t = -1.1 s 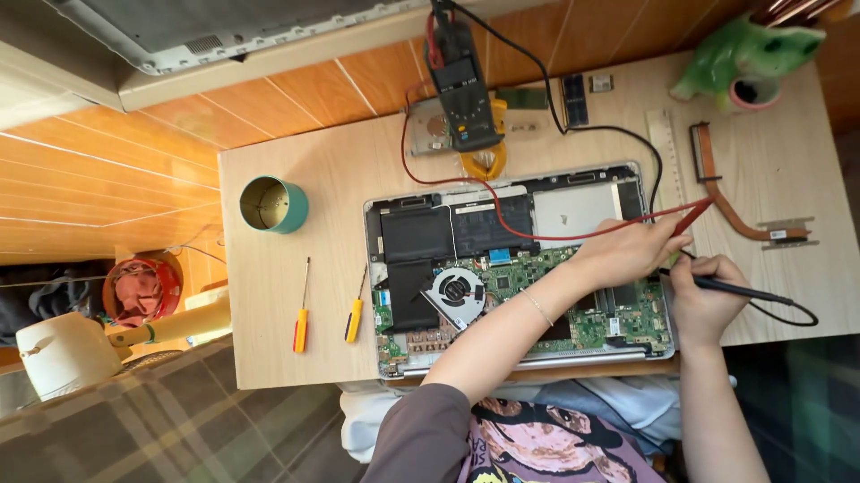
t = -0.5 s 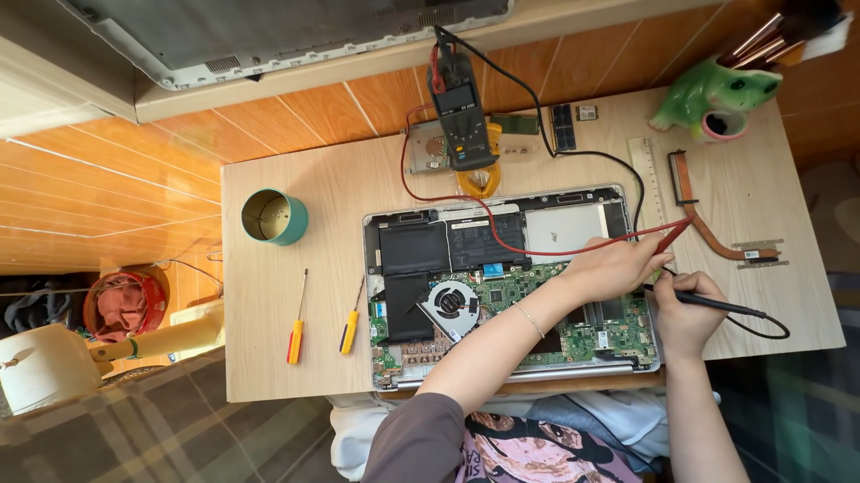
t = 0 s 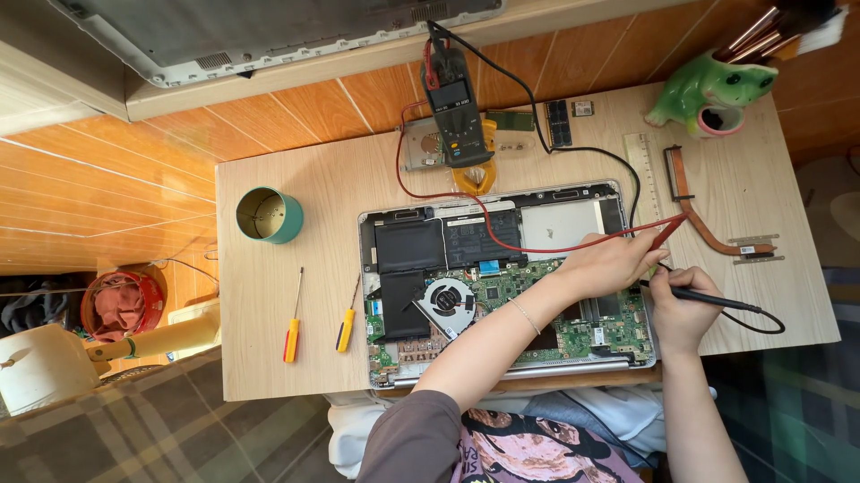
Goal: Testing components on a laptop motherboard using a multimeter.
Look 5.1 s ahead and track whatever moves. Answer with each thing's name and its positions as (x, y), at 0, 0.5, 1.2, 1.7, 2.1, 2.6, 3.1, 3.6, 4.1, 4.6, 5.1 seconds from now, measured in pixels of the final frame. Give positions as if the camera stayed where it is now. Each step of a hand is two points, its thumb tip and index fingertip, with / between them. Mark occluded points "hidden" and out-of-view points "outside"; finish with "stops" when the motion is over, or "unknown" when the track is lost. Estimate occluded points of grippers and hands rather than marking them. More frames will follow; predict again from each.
red multimeter probe: (662, 235) (661, 228) (638, 256) (612, 275) (590, 280) (599, 300) (600, 303) (609, 309) (616, 321) (620, 321) (622, 304)
black multimeter probe: (699, 297) (693, 291) (720, 361) (701, 369) (693, 369) (692, 363) (689, 361) (686, 363) (687, 349) (688, 359) (683, 358)
left hand: (662, 258)/(658, 237) (661, 254)/(655, 236) (653, 279)/(644, 270) (642, 289)/(622, 281) (623, 290)/(608, 287) (627, 308)/(606, 300) (627, 307)/(606, 304) (633, 310)/(607, 307) (632, 319)/(612, 314) (634, 324)/(619, 314) (635, 314)/(620, 303)
right hand: (658, 268)/(666, 291) (658, 265)/(667, 284) (675, 322)/(688, 336) (655, 323)/(668, 337) (654, 325)/(667, 343) (651, 315)/(662, 335) stops

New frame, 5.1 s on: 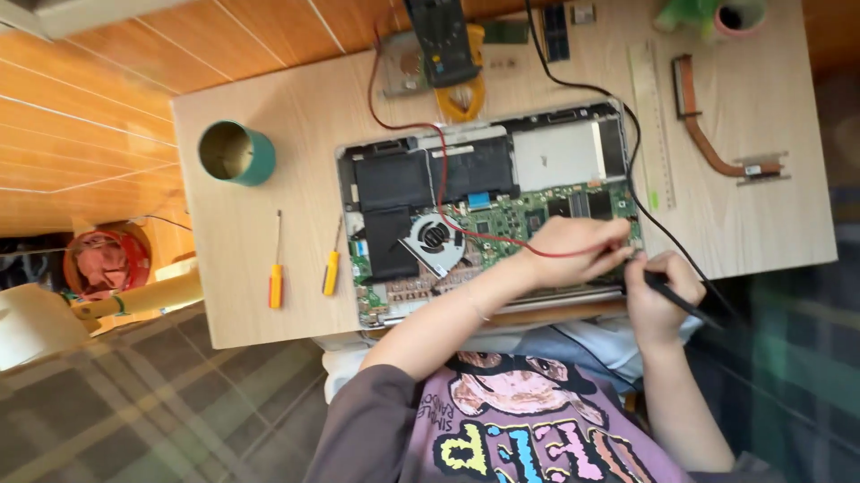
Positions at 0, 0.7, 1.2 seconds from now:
red multimeter probe: (615, 243) (382, 262) (437, 291)
black multimeter probe: (672, 295) (607, 300) (575, 312)
left hand: (629, 252)/(614, 241) (398, 252)/(395, 240) (460, 283)/(458, 273)
right hand: (639, 253)/(647, 275) (596, 278)/(585, 254) (537, 290)/(543, 269)

